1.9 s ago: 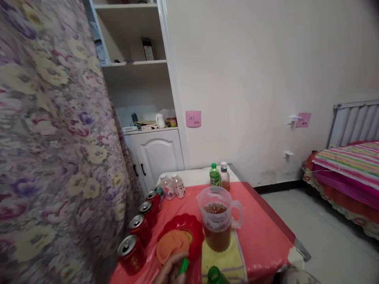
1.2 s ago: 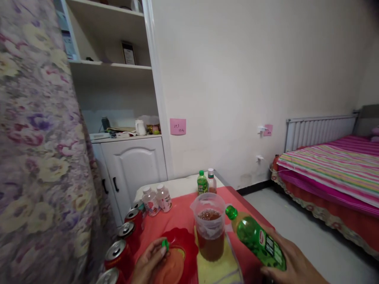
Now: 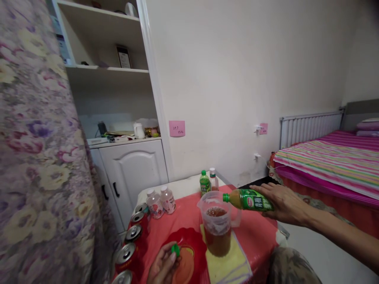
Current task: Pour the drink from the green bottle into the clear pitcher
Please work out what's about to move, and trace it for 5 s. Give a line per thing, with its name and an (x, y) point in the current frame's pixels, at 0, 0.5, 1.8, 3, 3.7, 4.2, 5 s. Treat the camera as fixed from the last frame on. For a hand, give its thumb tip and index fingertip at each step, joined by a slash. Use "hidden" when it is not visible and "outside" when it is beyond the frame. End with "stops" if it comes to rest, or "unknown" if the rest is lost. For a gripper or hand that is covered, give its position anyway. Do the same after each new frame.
green tea bottle: (250, 200) (247, 197) (247, 188) (247, 187) (247, 186) stops
right hand: (266, 210)/(250, 189) (260, 204)/(247, 187) (259, 194)/(249, 178) (261, 193)/(250, 177) (261, 190)/(249, 175) (260, 190)/(248, 175) (258, 188)/(247, 174)

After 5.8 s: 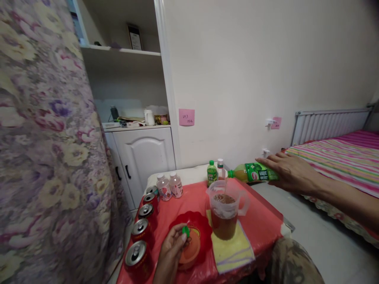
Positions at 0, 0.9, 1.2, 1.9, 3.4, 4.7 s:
green tea bottle: (254, 173) (253, 172) (253, 172) (252, 172) (242, 167) (239, 171)
right hand: (268, 176)/(257, 162) (266, 175)/(257, 163) (266, 174)/(257, 163) (265, 173)/(254, 161) (254, 160)/(239, 157) (246, 165)/(236, 165)

